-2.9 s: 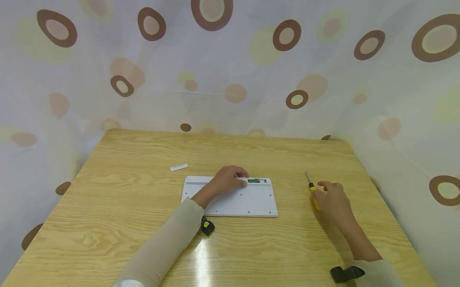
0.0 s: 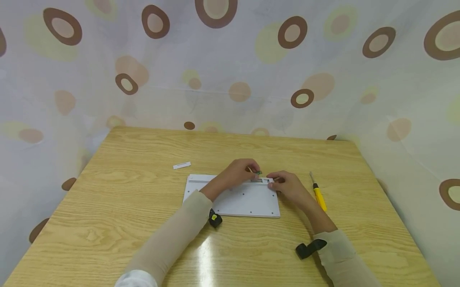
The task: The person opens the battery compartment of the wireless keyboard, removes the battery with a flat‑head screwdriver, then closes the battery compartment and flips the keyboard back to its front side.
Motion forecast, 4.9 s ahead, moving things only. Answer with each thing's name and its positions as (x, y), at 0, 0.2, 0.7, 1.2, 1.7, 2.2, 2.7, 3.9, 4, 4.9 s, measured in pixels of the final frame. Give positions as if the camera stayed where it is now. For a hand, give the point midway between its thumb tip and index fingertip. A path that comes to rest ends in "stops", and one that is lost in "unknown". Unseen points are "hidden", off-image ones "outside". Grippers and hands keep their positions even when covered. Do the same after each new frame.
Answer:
green battery: (257, 173) (253, 171) (246, 169) (229, 161) (221, 162) stops
white battery cover: (182, 165) (182, 165) (182, 165) (182, 165) hidden hidden hidden (184, 164) (185, 164) (206, 160)
left hand: (263, 173) (259, 171) (252, 169) (235, 161) (227, 162) (227, 162) (225, 161) (191, 164) (191, 164) (213, 158)

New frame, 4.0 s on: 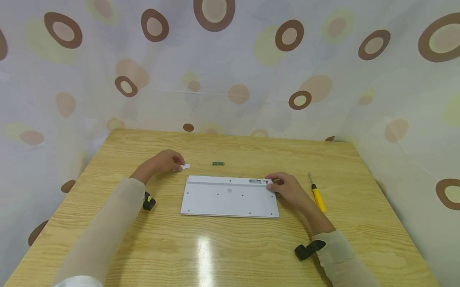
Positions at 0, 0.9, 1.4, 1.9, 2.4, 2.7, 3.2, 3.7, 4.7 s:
white battery cover: (184, 166) (205, 162) (234, 167) (255, 176) (259, 181) stops
left hand: (190, 166) (212, 160) (240, 166) (260, 173) (266, 177) stops

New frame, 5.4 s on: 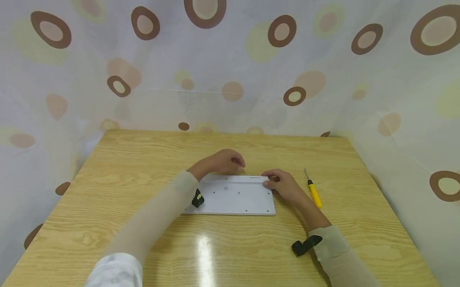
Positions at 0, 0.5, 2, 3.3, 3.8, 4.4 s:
white wireless keyboard: (228, 195) (228, 195) (228, 195) (232, 186) (241, 172) (253, 161)
left hand: (246, 167) (231, 166) (247, 178) (272, 162) (273, 137) (268, 119)
right hand: (267, 178) (267, 178) (275, 190) (280, 190) (287, 167) (281, 149)

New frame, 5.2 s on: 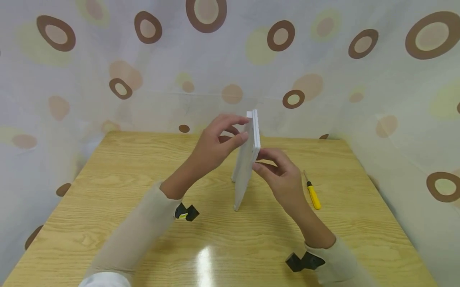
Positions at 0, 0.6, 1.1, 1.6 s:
white wireless keyboard: hidden (220, 161) (212, 163) (213, 172)

